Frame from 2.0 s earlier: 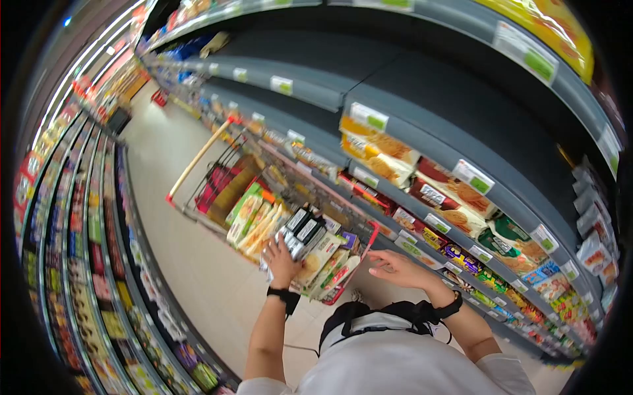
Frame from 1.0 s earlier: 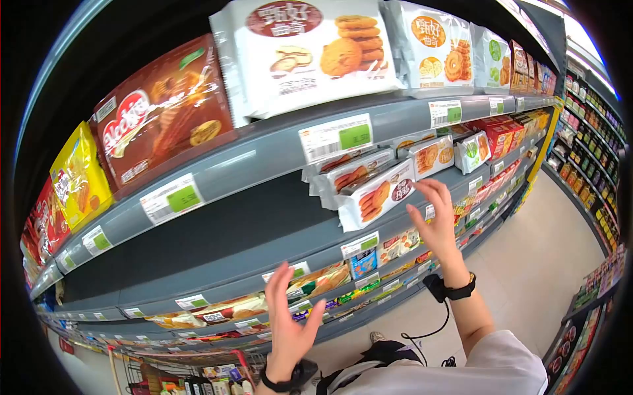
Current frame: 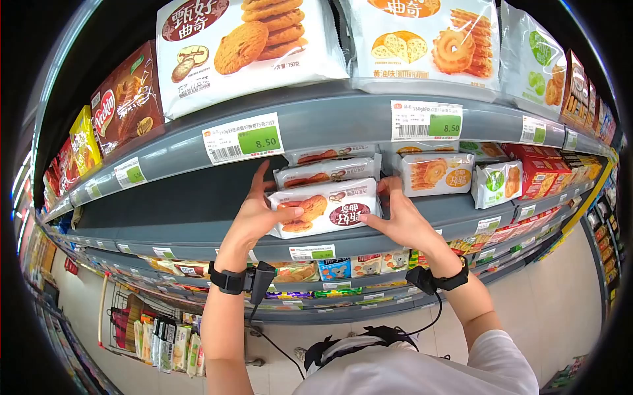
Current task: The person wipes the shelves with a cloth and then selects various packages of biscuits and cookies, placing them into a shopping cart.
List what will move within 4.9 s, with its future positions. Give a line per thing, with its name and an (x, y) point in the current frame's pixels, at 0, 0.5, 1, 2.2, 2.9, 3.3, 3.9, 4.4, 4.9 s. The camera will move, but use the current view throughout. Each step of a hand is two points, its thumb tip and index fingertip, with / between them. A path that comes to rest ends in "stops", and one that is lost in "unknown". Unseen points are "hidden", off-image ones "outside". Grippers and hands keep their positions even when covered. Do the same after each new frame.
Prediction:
bunch of white chocolate-chip cookie packs: (324, 197) (326, 192) (274, 256) (136, 356) (117, 334) (129, 332) (118, 335) (126, 344) (129, 340)
left hand: (303, 212)/(271, 163) (305, 235)/(258, 168) (269, 297)/(201, 258) (147, 366)/(152, 361) (113, 345)/(116, 341) (121, 333)/(126, 333) (131, 330)/(122, 323) (227, 359)/(216, 347) (231, 361)/(211, 358)
right hand: (363, 218)/(383, 186) (370, 221)/(396, 165) (376, 236)/(393, 193) (144, 342)/(146, 327) (144, 343)/(145, 329) (135, 345)/(144, 334) (170, 370)/(177, 356) outside (350, 351)/(358, 330)

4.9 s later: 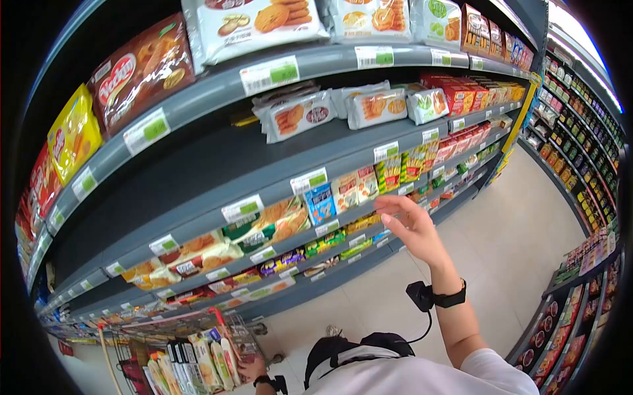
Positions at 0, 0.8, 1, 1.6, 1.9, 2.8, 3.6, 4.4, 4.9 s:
shopping cart with red trim: (178, 355) (202, 352) (216, 354) stops
bunch of white chocolate-chip cookie packs: (151, 380) (176, 370) (196, 375) (196, 375) (196, 375) (196, 375) (196, 375) hidden hidden
bunch of three white chocolate-chip cookie packs: (297, 113) (293, 121) (297, 121) (301, 124) (303, 126) (260, 228) (184, 379) (195, 382) (195, 382)
left hand: (258, 355)/(237, 362) (299, 324)/(274, 332) (320, 250)/(291, 226) (263, 104)/(254, 102) (267, 100)/(263, 99) (237, 256)/(213, 258) outside (197, 357)/(185, 356) (378, 145)/(345, 129)
right hand: (383, 218)/(379, 201) (314, 114)/(309, 99) (315, 111)/(308, 95) (332, 105)/(321, 86) (331, 108)/(317, 86) (316, 228)/(266, 189) (203, 366)/(171, 361) (207, 340)/(184, 328) (384, 156)/(376, 138)

